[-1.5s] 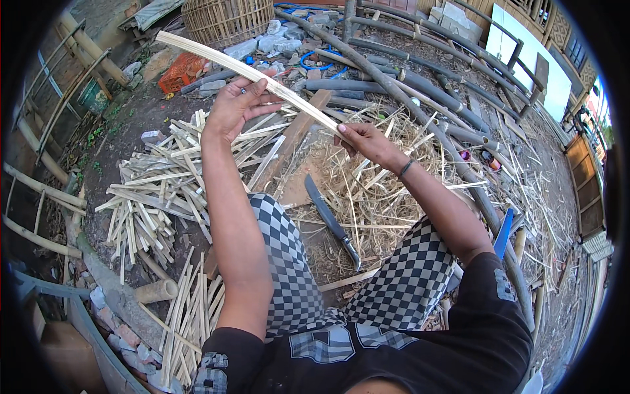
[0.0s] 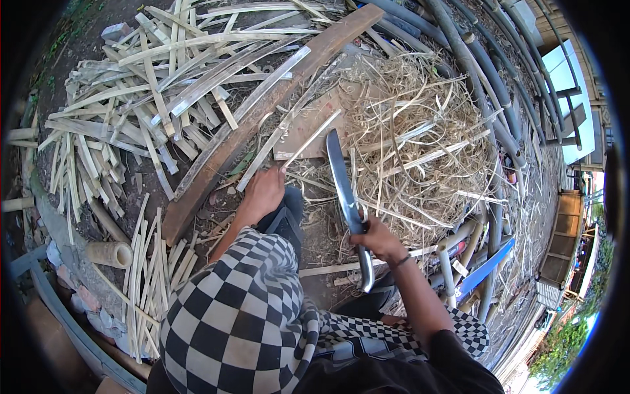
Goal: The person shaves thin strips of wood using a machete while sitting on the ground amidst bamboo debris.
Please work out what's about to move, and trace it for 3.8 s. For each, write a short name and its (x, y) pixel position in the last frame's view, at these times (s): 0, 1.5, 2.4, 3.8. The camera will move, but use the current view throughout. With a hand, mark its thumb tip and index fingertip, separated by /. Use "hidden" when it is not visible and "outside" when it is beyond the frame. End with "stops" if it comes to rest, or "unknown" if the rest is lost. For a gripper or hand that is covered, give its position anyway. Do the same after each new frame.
machete with metal handle: (349, 209) (312, 179) (415, 129) (322, 138)
pale bamboo strip: (307, 144) (316, 158) (277, 130) (313, 171)
left hand: (284, 167)/(276, 175) (300, 190)/(297, 197) (271, 166)/(267, 171) (318, 155)/(318, 171)
right hand: (352, 234)/(355, 209) (340, 190)/(341, 183) (413, 151)/(418, 172) (343, 153)/(348, 151)

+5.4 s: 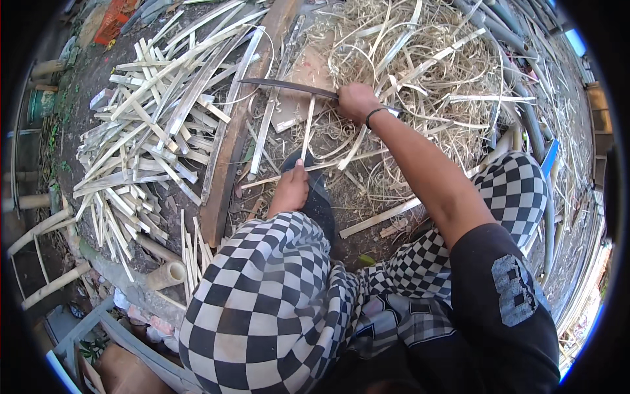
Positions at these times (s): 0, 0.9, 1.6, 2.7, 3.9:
pale bamboo strip: (307, 132) (312, 86) (321, 97) (316, 115) (314, 121)
left hand: (296, 159)/(304, 181) (308, 104)/(309, 121) (317, 115)/(317, 133) (314, 135)/(313, 151) (307, 143)/(307, 159)

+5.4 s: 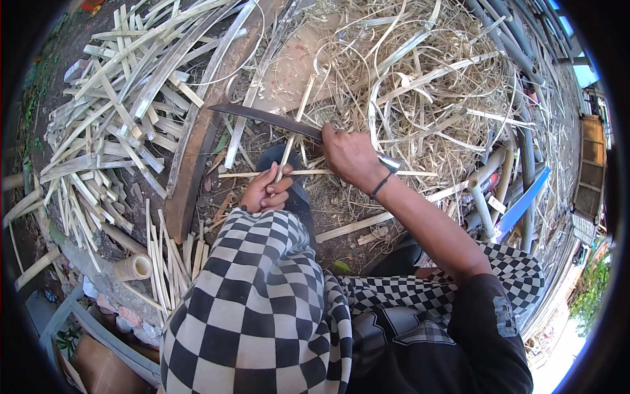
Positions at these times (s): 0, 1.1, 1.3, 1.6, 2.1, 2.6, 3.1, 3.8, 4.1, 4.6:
machete with metal handle: (303, 129) (304, 124) (313, 110) (319, 120) (305, 142) (309, 111) (321, 96) (311, 111) (324, 116) (363, 93)
pale bamboo strip: (294, 130) (295, 132) (296, 128) (295, 130) (296, 132) (300, 124) (300, 125) (300, 128) (298, 128) (307, 127)
left hand: (274, 156)/(285, 169) (286, 159)/(293, 175) (287, 158)/(294, 173) (287, 159)/(294, 174) (287, 160)/(294, 176) (289, 158)/(295, 175) (291, 154)/(295, 173) (292, 159)/(297, 175) (290, 161)/(295, 177) (296, 157)/(298, 178)
right hand: (332, 140)/(335, 135) (333, 139)/(334, 135) (335, 127)/(338, 126) (343, 130)/(344, 125) (329, 146)/(330, 142) (334, 127)/(335, 123) (344, 121)/(343, 115) (340, 125)/(342, 122) (352, 123)/(355, 120) (367, 106)/(375, 112)

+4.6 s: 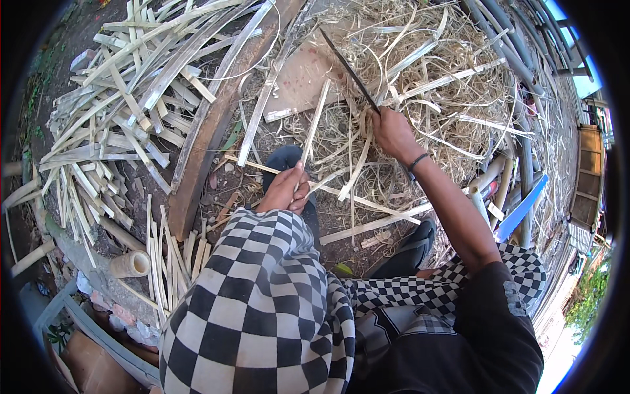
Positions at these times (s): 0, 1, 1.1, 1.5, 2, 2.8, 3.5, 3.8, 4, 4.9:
machete with metal handle: (368, 98) (313, 121) (302, 148) (317, 105) (305, 129) (317, 136) (307, 152) (308, 151) (315, 122) (311, 132)
right hand: (372, 110)/(379, 116) (335, 133)/(337, 127) (333, 143)/(334, 137) (340, 125)/(342, 120) (334, 135)/(335, 129) (344, 131)/(346, 128) (336, 150)/(338, 144) (340, 138)/(342, 135) (343, 133)/(343, 131) (339, 131)/(340, 127)

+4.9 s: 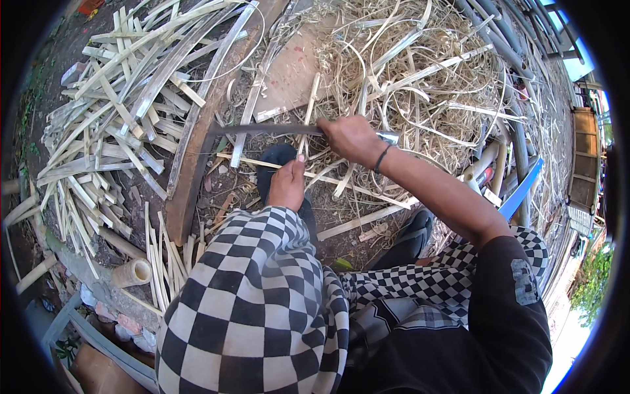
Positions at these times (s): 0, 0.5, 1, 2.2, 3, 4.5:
machete with metal handle: (303, 130) (312, 129) (305, 133) (317, 99) (320, 99) (321, 124)
right hand: (331, 128)/(331, 124) (331, 128)/(332, 124) (335, 124)/(335, 118) (338, 114)/(343, 112) (336, 116)/(347, 116) (340, 134)/(344, 132)

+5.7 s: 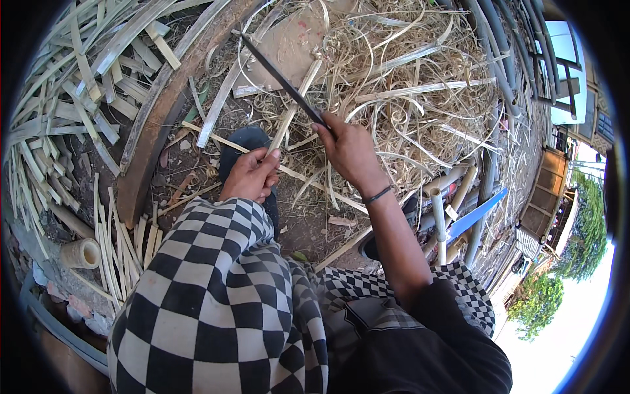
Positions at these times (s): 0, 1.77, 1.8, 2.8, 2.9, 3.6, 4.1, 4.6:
machete with metal handle: (305, 107) (313, 76) (313, 76) (298, 94) (287, 122) (293, 85) (292, 95) (291, 105)
right hand: (318, 123)/(324, 118) (321, 110)/(325, 107) (321, 107)/(326, 105) (317, 114)/(321, 112) (316, 119)/(320, 116) (316, 110)/(318, 108) (317, 104)/(320, 100) (320, 107)/(324, 102)

